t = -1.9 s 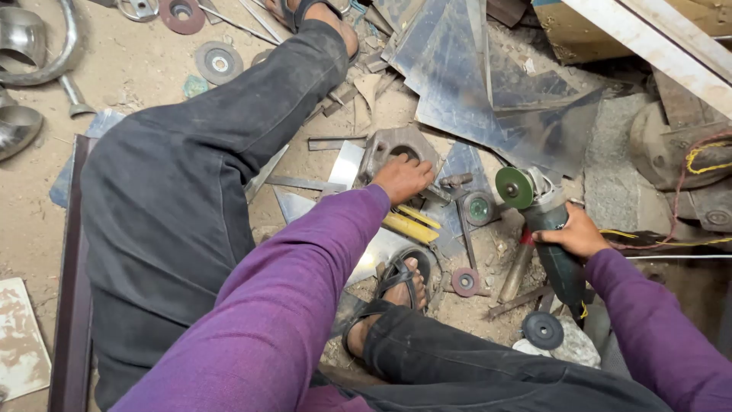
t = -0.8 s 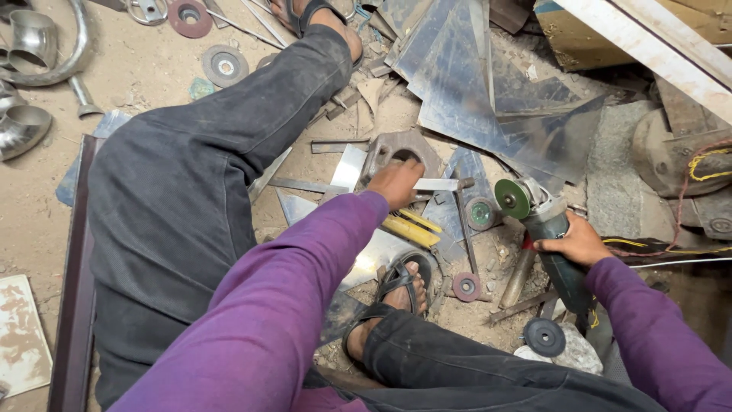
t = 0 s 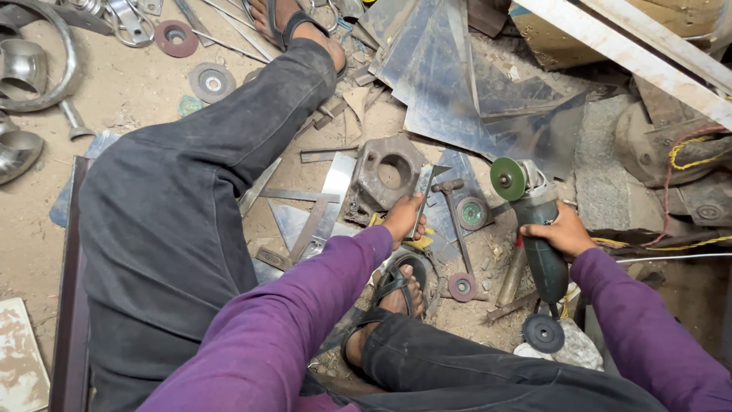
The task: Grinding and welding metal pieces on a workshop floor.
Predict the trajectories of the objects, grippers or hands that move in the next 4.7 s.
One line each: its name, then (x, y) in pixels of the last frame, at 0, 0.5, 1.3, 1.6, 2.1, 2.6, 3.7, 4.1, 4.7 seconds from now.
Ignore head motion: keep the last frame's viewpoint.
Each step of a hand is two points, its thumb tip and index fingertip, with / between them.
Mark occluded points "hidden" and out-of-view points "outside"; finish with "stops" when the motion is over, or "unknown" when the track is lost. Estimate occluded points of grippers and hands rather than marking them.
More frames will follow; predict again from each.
angle grinder with green disc: (538, 225) (538, 227) (504, 226) (487, 231) (454, 229) (447, 231) stops
square metal tube with triangular plate: (420, 200) (404, 187) (400, 219) stops
left hand: (419, 194)/(423, 202) (407, 187)/(405, 195) (400, 222)/(408, 234) (401, 219)/(410, 230) stops
right hand: (525, 229)/(535, 208) (524, 231)/(532, 209) (491, 229)/(498, 211) (474, 233)/(484, 215) (440, 230)/(449, 214) (433, 232)/(446, 218) stops

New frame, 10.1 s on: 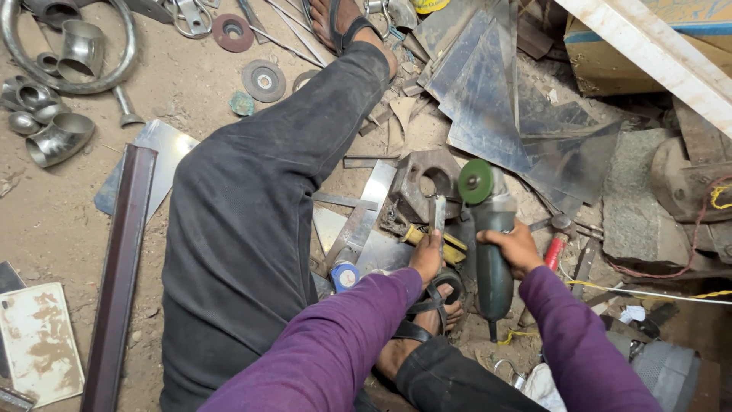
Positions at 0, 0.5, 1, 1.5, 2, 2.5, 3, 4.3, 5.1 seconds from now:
angle grinder with green disc: (493, 236) (592, 240) (580, 254) (552, 254) (551, 258) (547, 260) (540, 259) (542, 259) (549, 255)
square metal tube with triangular plate: (439, 225) (456, 209) (460, 192) (448, 189) (454, 201) (452, 205) (452, 200) (455, 200) (463, 199)
left hand: (436, 230)/(442, 241) (462, 226)/(454, 207) (453, 199)/(461, 181) (443, 198)/(451, 182) (453, 205)/(455, 195) (452, 213)/(451, 199) (449, 207)/(450, 196) (456, 210)/(449, 196) (462, 208)/(459, 196)
right hand: (482, 235)/(489, 222) (577, 243)/(582, 228) (566, 255)/(569, 235) (540, 254)/(545, 230) (540, 261)/(544, 231) (533, 265)/(538, 230) (526, 263)/(532, 229) (528, 264)/(536, 234) (535, 259)/(542, 233)

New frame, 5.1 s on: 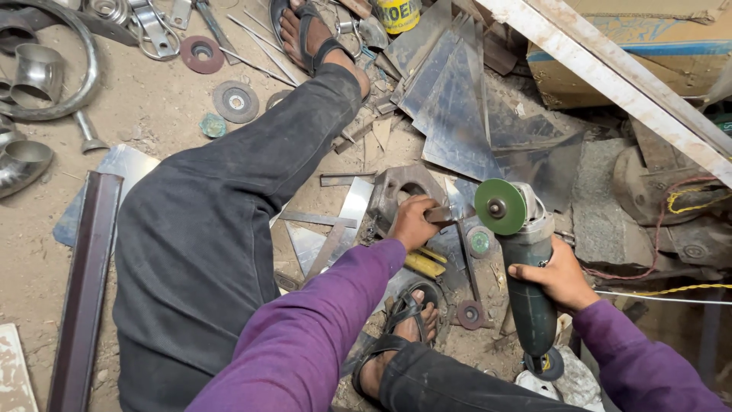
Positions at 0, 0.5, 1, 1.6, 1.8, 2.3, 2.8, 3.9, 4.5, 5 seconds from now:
angle grinder with green disc: (527, 264) (523, 268) (514, 268) (510, 269) (510, 268) (511, 267) (512, 266) (516, 266) stops
square metal tube with triangular plate: (443, 213) (430, 218) (427, 217) (426, 218) (428, 218) (428, 218) (432, 220) stops
right hand: (515, 269)/(520, 243) (507, 272)/(513, 236) (502, 274)/(507, 236) (497, 273)/(504, 235) (496, 273)/(504, 235) (496, 272)/(506, 236) (500, 270)/(504, 239) (501, 271)/(506, 234) stops

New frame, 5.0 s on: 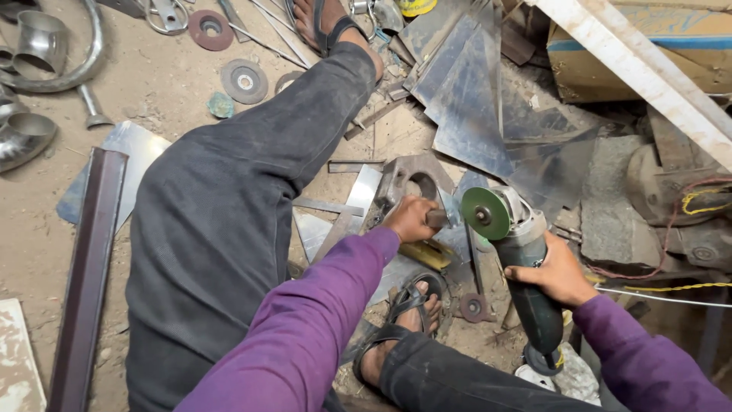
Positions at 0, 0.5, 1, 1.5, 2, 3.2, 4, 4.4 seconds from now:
angle grinder with green disc: (523, 265) (529, 267) (524, 267) (525, 266) (524, 264) (539, 258) (547, 255) (543, 266)
left hand: (438, 225)/(438, 216) (443, 220)/(441, 213) (445, 220)/(442, 213) (446, 221)/(441, 215) (444, 222)/(443, 218) (442, 222)/(441, 210) (432, 214)/(441, 195) (433, 217)/(430, 205)
right hand: (511, 272)/(515, 236) (515, 271)/(521, 233) (511, 273)/(517, 236) (509, 272)/(515, 235) (510, 273)/(516, 235) (524, 265)/(530, 240) (533, 259)/(541, 238) (529, 268)/(536, 242)

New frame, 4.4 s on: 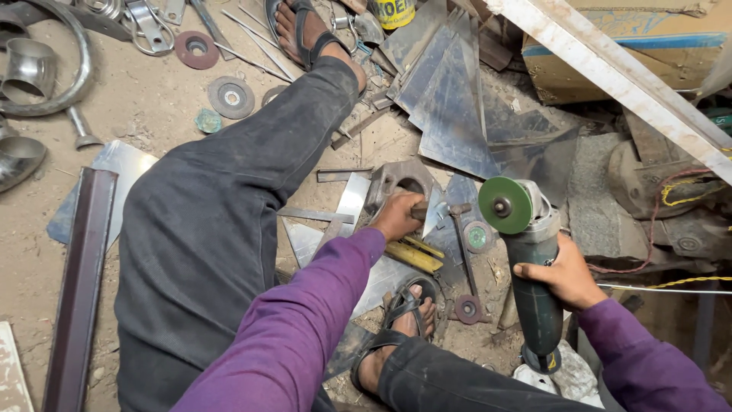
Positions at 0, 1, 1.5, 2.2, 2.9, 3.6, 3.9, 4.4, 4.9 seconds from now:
angle grinder with green disc: (532, 263) (511, 263) (511, 263) (513, 261) stops
right hand: (518, 266)/(524, 240) (499, 272)/(499, 235) (498, 272)/(501, 237) (501, 271)/(500, 236) (501, 270)/(501, 233) stops

